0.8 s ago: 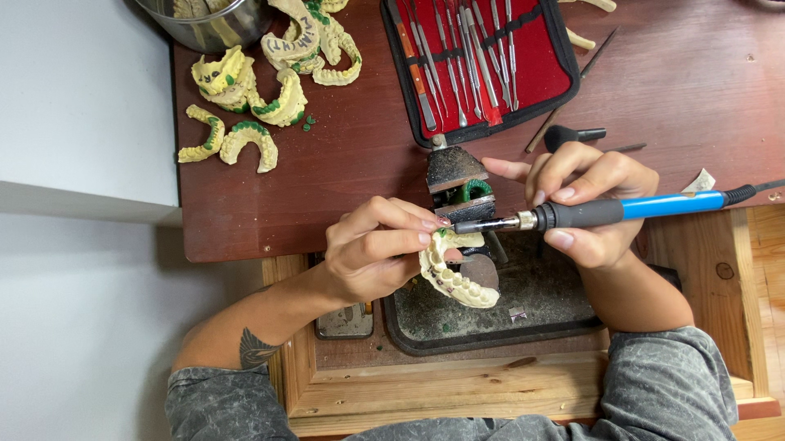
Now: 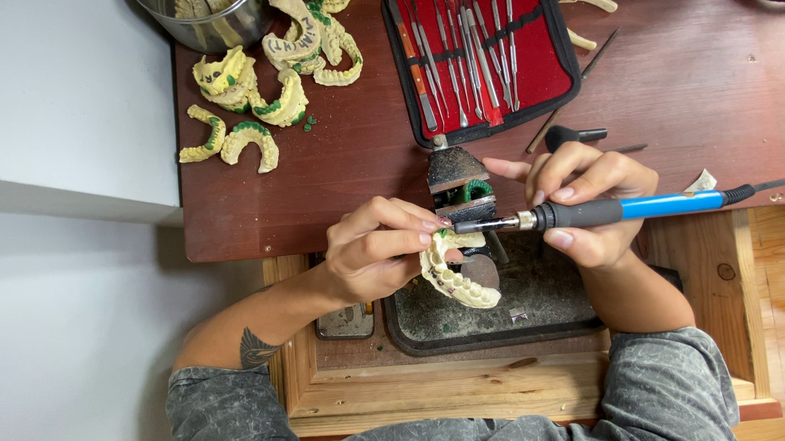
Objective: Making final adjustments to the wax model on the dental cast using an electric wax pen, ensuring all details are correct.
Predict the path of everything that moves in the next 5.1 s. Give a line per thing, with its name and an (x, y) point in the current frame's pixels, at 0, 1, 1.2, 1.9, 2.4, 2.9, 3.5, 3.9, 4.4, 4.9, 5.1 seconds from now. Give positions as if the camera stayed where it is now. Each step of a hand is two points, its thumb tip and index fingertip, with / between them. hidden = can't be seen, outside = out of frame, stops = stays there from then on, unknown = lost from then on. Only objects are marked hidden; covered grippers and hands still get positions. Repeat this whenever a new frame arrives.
cream dental cast with green wax spot: (437, 263) (432, 256) (421, 235) (422, 206) (428, 204) stops
blue and grey electric wax pen: (604, 212) (622, 183) (639, 146) (624, 148) (625, 149) (634, 160) (613, 207) (613, 205) stops
left hand: (453, 261)/(428, 241) (449, 258)/(423, 231) (433, 241)/(419, 210) (422, 217)/(433, 178) (428, 230)/(428, 176) (426, 224)/(427, 179) stops
right hand: (551, 232)/(570, 202) (579, 201)/(589, 172) (597, 156)/(606, 132) (584, 162)/(589, 141) (581, 164)/(589, 141) (596, 178)/(597, 151) (564, 227)/(580, 196) stops

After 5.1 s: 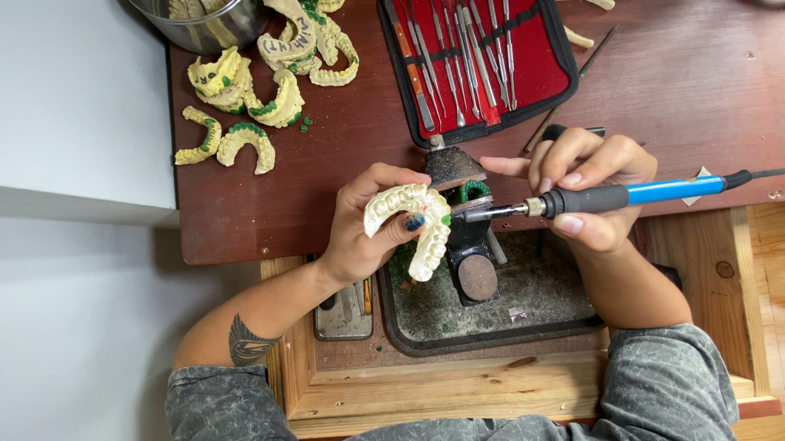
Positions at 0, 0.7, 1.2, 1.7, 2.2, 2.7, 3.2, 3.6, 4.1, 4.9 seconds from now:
cream dental cast with green wax spot: (426, 207) (426, 208) (425, 208) (425, 209) (421, 205) (421, 211) (423, 212) (419, 219) (428, 251) (431, 254)
blue and grey electric wax pen: (610, 197) (609, 197) (609, 197) (613, 192) (630, 149) (620, 151) (622, 150) (621, 150) (626, 176) (599, 215)
left hand: (421, 223)/(421, 183) (421, 223)/(421, 183) (422, 223)/(422, 183) (421, 223)/(423, 180) (416, 227)/(417, 168) (420, 229)/(419, 179) (413, 221)/(414, 173) (416, 228)/(410, 193) (441, 253)/(410, 230) (439, 253)/(413, 233)
right hand: (562, 219)/(577, 189) (562, 219)/(577, 186) (564, 219)/(579, 186) (572, 212)/(580, 182) (589, 163)/(595, 140) (577, 165)/(586, 140) (579, 161)/(587, 140) (578, 163)/(585, 141) (585, 193)/(592, 167) (546, 234)/(565, 204)

